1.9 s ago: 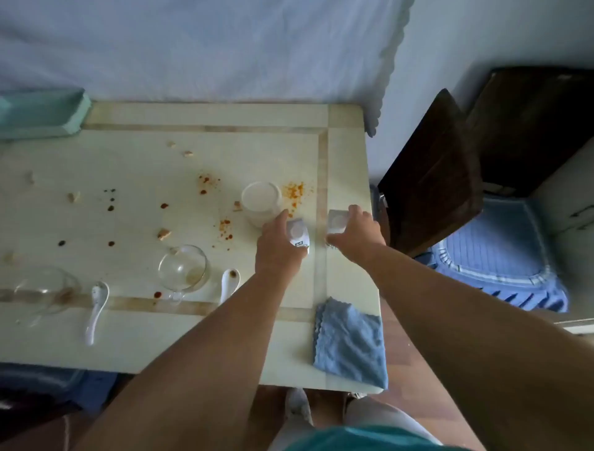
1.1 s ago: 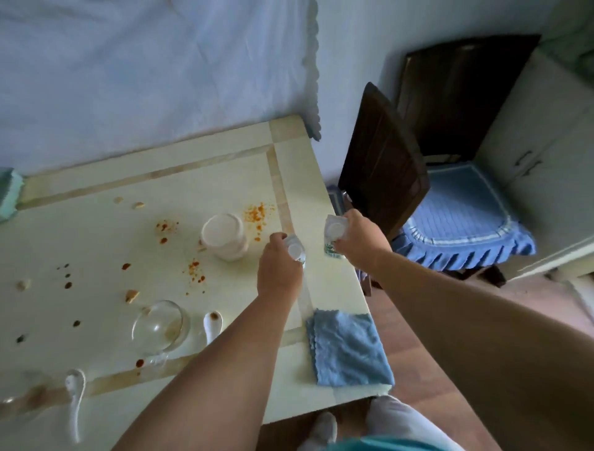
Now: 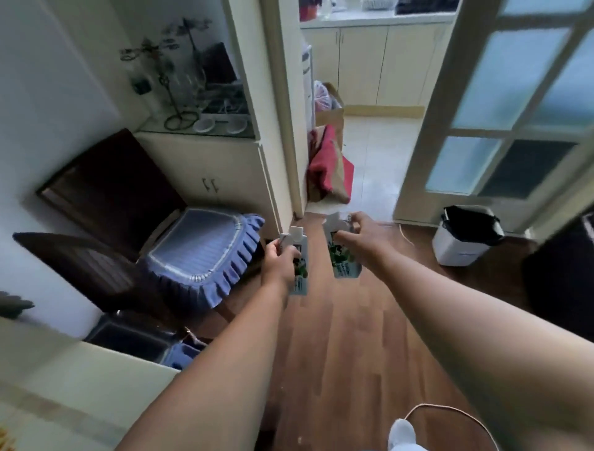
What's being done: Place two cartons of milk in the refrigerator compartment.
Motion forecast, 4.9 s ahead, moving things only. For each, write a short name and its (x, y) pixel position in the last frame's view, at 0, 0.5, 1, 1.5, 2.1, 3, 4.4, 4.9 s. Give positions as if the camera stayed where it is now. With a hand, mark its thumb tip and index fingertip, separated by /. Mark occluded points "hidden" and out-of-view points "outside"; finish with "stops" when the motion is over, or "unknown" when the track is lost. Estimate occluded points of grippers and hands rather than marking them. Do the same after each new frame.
white and green milk carton: (297, 262) (437, 230) (512, 195) (576, 175) outside outside outside outside
white and green milk carton: (342, 247) (484, 222) (555, 200) outside outside outside outside outside
left hand: (295, 251)/(287, 239) (449, 216)/(434, 222) (520, 180)/(514, 187) (585, 190)/(588, 186) outside outside outside outside
right hand: (333, 236)/(341, 221) (488, 201)/(494, 204) (562, 180)/(565, 188) outside outside outside outside outside

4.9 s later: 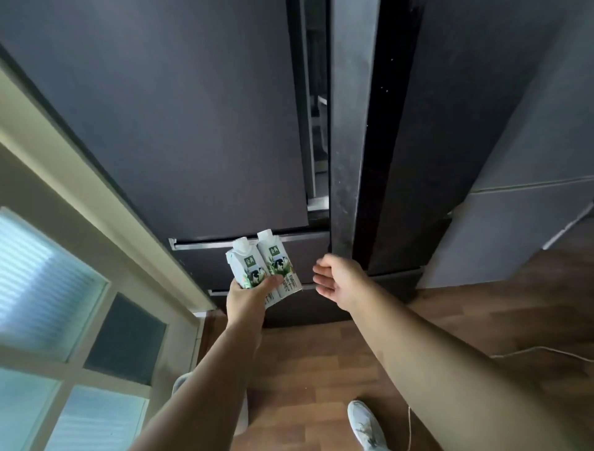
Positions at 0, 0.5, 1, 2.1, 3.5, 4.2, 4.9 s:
white and green milk carton: (251, 272) (267, 219) (309, 127) (395, 1) outside outside outside
white and green milk carton: (278, 264) (306, 212) (360, 126) (451, 1) outside outside outside
dark refrigerator door: (422, 139) (491, 91) outside stops
left hand: (282, 277)/(264, 272) (309, 235)/(291, 216) (360, 161)/(343, 133) (395, 7)/(386, 18) outside outside outside
right hand: (320, 264)/(314, 265) (334, 167)/(328, 168) (340, 101)/(348, 111) (438, 4)/outside outside outside outside

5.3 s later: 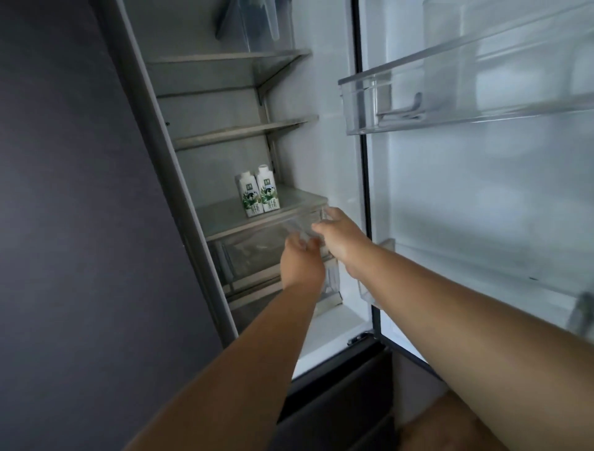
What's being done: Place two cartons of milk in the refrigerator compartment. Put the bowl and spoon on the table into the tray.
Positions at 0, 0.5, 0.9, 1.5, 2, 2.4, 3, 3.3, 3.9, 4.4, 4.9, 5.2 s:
dark refrigerator door: (483, 186) (483, 186) (483, 186) (520, 202) (429, 236) (363, 254) (337, 241) (324, 220) (296, 226) (300, 342) hidden hidden
left hand: (311, 238)/(301, 232) (426, 287)/(409, 266) (559, 334)/(558, 326) (523, 363)/(514, 349) (383, 412)/(364, 351) outside/(295, 397) (246, 399)/(235, 346) (231, 373)/(226, 323) (196, 376)/(170, 360) outside unknown
right hand: (314, 224)/(326, 205) (438, 265)/(433, 234) (577, 290)/(543, 244) outside/(582, 319) outside/(450, 388) (377, 449)/(337, 388) (281, 405)/(269, 334) (251, 375)/(236, 310) (234, 344)/(213, 298) outside unknown

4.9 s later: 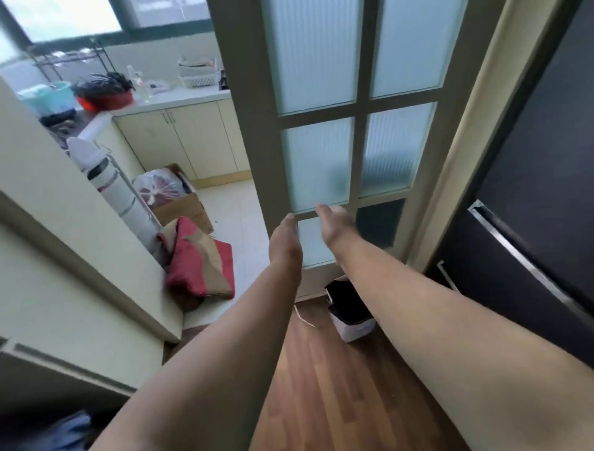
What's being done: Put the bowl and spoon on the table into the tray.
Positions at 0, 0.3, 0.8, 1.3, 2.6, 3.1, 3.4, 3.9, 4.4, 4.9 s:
left hand: (292, 214)/(297, 223) (193, 201)/(205, 211) (105, 246)/(120, 244) (24, 345)/(58, 341) unknown
right hand: (318, 203)/(315, 217) (221, 185)/(227, 197) (104, 223)/(120, 244) (28, 346)/(48, 363) unknown

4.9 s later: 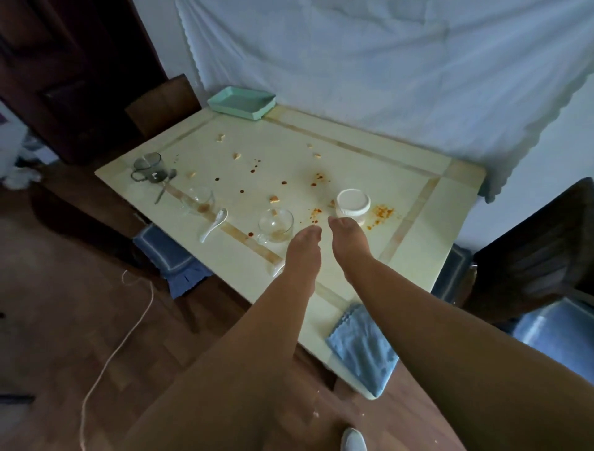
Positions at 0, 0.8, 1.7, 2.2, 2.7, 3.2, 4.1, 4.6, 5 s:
white lidded jar: (353, 206) (353, 206) (355, 209) (358, 213) (352, 212) (308, 174) (263, 140) (267, 131) (272, 123)
left hand: (317, 232)/(325, 229) (336, 208)/(343, 206) (314, 195)/(318, 195) (327, 198)/(326, 197) (320, 190)/(320, 190) (282, 159)/(281, 169) (245, 129)/(244, 136) (253, 119)/(252, 127) (262, 117)/(261, 120)
right hand: (333, 217)/(328, 225) (362, 196)/(357, 207) (331, 194)/(362, 193) (333, 210)/(367, 190) (325, 203)/(361, 189) (272, 157)/(305, 147) (240, 136)/(264, 119) (252, 125)/(269, 116) (259, 120)/(274, 110)

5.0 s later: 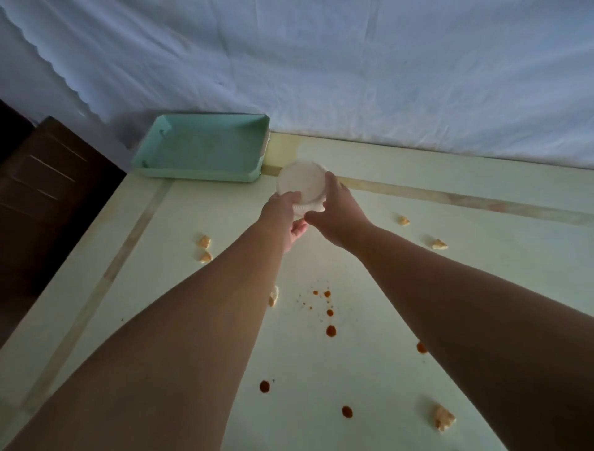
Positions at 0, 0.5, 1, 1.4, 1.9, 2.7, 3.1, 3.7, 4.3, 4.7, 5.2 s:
white lidded jar: (303, 187) (295, 173) (290, 149) (289, 133) stops
left hand: (304, 199)/(292, 196) (297, 179)/(299, 195) (288, 150)/(291, 165) (287, 136)/(290, 151) (290, 129)/(291, 143) (333, 189)/(336, 192) (431, 360)/(416, 347) outside outside outside outside
right hand: (307, 214)/(324, 174) (301, 213)/(308, 169) (300, 190)/(297, 143) (300, 174)/(293, 126) (294, 168)/(296, 117) (326, 246)/(338, 158) (434, 443)/(476, 308) outside outside outside outside

